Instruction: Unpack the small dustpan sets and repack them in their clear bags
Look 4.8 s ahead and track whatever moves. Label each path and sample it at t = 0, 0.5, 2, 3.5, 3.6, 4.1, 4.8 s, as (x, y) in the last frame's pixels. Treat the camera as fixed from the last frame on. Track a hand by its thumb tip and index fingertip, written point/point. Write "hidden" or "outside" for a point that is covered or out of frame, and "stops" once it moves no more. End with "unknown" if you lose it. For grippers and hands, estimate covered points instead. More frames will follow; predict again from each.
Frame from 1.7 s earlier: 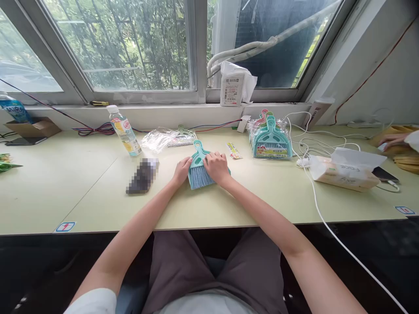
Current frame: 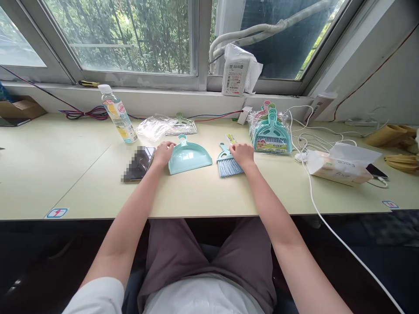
teal dustpan: (189, 156) (190, 157) (217, 163) (211, 163) (209, 158) (191, 144) (193, 143)
teal hand brush: (228, 163) (229, 166) (215, 163) (210, 165) (209, 160) (192, 145) (193, 145)
colorful paper label: (232, 140) (232, 140) (232, 140) (232, 140) (233, 138) (216, 163) (216, 161)
left hand: (173, 145)/(177, 146) (176, 149)/(176, 149) (193, 158)/(201, 158) (206, 160)/(209, 151) (203, 160)/(205, 150) (189, 148)/(184, 143) (188, 147)/(184, 141)
right hand: (232, 146)/(233, 151) (225, 156)/(231, 155) (206, 158)/(207, 158) (212, 145)/(212, 151) (220, 142)/(218, 145) (216, 150)/(216, 145) (227, 165)/(228, 158)

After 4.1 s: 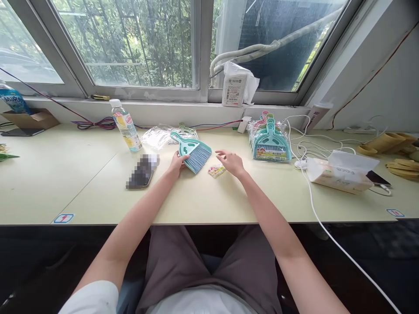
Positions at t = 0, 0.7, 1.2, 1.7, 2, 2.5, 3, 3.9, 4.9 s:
teal dustpan: (193, 153) (195, 151) (198, 152) (205, 159) (205, 157) (204, 155) (208, 155) (206, 157) (212, 159)
teal hand brush: (194, 154) (195, 153) (199, 154) (205, 159) (204, 157) (204, 154) (207, 154) (205, 156) (211, 158)
colorful paper label: (217, 171) (217, 169) (207, 174) (208, 169) (208, 164) (208, 161) (212, 159) (211, 160) (217, 159)
clear plastic bag: (158, 138) (158, 138) (158, 138) (158, 138) (158, 138) (158, 138) (160, 139) (175, 139) (177, 146)
left hand: (191, 156)/(186, 151) (190, 155)/(187, 150) (195, 159)/(190, 151) (203, 167)/(201, 156) (201, 165)/(198, 154) (200, 163)/(197, 153) (179, 153)/(177, 146) (180, 154)/(184, 152) (189, 158)/(191, 160)
right hand: (217, 158)/(217, 153) (228, 172)/(229, 166) (218, 167)/(215, 165) (217, 159)/(215, 159) (219, 157)/(224, 149) (208, 162)/(211, 159) (212, 162)/(214, 157) (210, 162)/(212, 158) (218, 162)/(218, 158)

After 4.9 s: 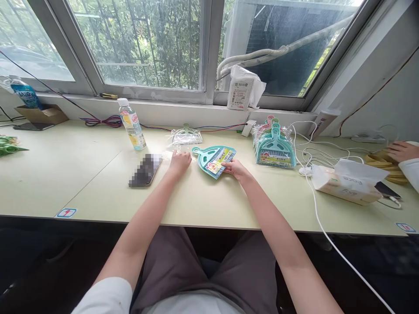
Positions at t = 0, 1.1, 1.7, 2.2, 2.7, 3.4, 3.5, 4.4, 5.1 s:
teal dustpan: (215, 160) (211, 159) (215, 152) (213, 150) (210, 153) (210, 153) (211, 152) (214, 147) (217, 148)
teal hand brush: (214, 160) (210, 158) (214, 152) (213, 149) (209, 152) (210, 151) (210, 151) (213, 146) (216, 147)
colorful paper label: (221, 161) (216, 161) (219, 156) (219, 155) (215, 158) (215, 156) (216, 157) (218, 154) (220, 152)
clear plastic bag: (181, 147) (185, 138) (189, 140) (189, 132) (196, 137) (194, 132) (197, 131) (207, 135) (209, 138)
left hand: (192, 159)/(194, 161) (186, 155)/(196, 147) (187, 144)/(173, 133) (179, 142)/(172, 138) (188, 145)/(187, 140) (188, 143)/(185, 138) (192, 145)/(191, 140) (206, 154)/(210, 153) (212, 162)/(213, 151)
right hand: (221, 164)/(222, 160) (218, 163)/(218, 158) (220, 159)/(222, 155) (220, 158)/(221, 153) (216, 160)/(218, 156) (217, 160)/(218, 155) (217, 159)/(218, 155) (219, 157)/(221, 153) (223, 153)/(223, 149)

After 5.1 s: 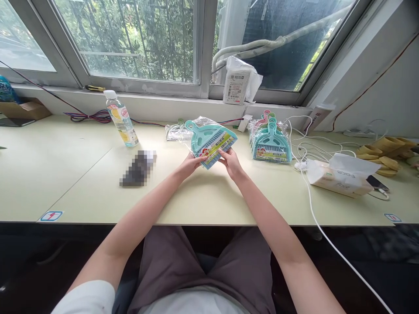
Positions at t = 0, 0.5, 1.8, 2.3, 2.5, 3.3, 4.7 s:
teal dustpan: (212, 144) (209, 145) (216, 153) (213, 150) (213, 149) (207, 148) (210, 147)
teal hand brush: (211, 143) (209, 145) (216, 153) (213, 150) (213, 149) (207, 148) (210, 147)
clear plastic bag: (204, 133) (202, 144) (209, 147) (207, 146) (205, 144) (201, 141) (202, 142)
left hand: (208, 158)/(208, 147) (200, 154)/(203, 148) (207, 162)/(210, 156) (203, 158)/(206, 152) (202, 157)/(204, 151) (199, 154)/(201, 148) (203, 156)/(203, 153)
right hand: (219, 149)/(219, 145) (219, 152)/(216, 156) (224, 159)/(224, 158) (225, 157)/(224, 159) (225, 153)/(225, 159) (236, 148)/(230, 147) (220, 149)/(221, 142)

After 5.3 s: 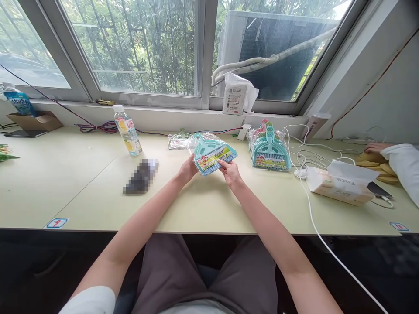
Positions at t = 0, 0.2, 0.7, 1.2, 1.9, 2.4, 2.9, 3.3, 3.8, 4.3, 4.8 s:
left hand: (197, 152)/(204, 153) (205, 161)/(211, 160) (207, 162)/(209, 157) (204, 157)/(206, 155) (204, 157)/(208, 154) (181, 146)/(202, 145) (190, 147)/(207, 148) (208, 159)/(209, 155) (209, 162)/(212, 157) (208, 163)/(212, 158) (205, 163)/(208, 160)

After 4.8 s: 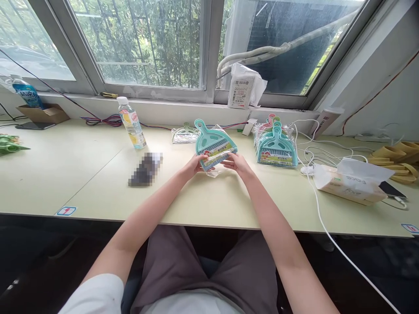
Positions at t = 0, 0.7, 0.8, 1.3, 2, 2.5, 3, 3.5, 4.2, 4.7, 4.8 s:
teal dustpan: (214, 146) (208, 150) (210, 152) (215, 154) (217, 150) (217, 151) (227, 148) (236, 146) stops
teal hand brush: (214, 146) (209, 150) (210, 152) (215, 154) (217, 150) (218, 151) hidden hidden (236, 145) stops
colorful paper label: (217, 154) (211, 156) (212, 158) (215, 162) (217, 157) (218, 157) hidden hidden (236, 149) stops
clear plastic bag: (215, 149) (208, 150) (210, 152) (215, 154) (217, 150) (217, 151) (227, 148) (236, 146) stops
bagged green dustpan set: (185, 135) (185, 135) (185, 135) (185, 135) (185, 135) (185, 135) (185, 135) (185, 135) (185, 135) (195, 151) (200, 156)
left hand: (209, 158)/(212, 155) (202, 156)/(205, 154) (203, 158)/(208, 156) (209, 162)/(213, 161) (208, 157)/(207, 152) (203, 159)/(199, 149) (194, 158)/(190, 150) (196, 159)/(195, 150) (184, 155)/(187, 152) (186, 150)/(193, 149) (190, 147)/(197, 151)
right hand: (225, 153)/(225, 153) (229, 152)/(226, 153) (230, 152)/(227, 152) (227, 157)/(229, 150) (231, 154)/(234, 148) (226, 159)/(233, 150) unknown

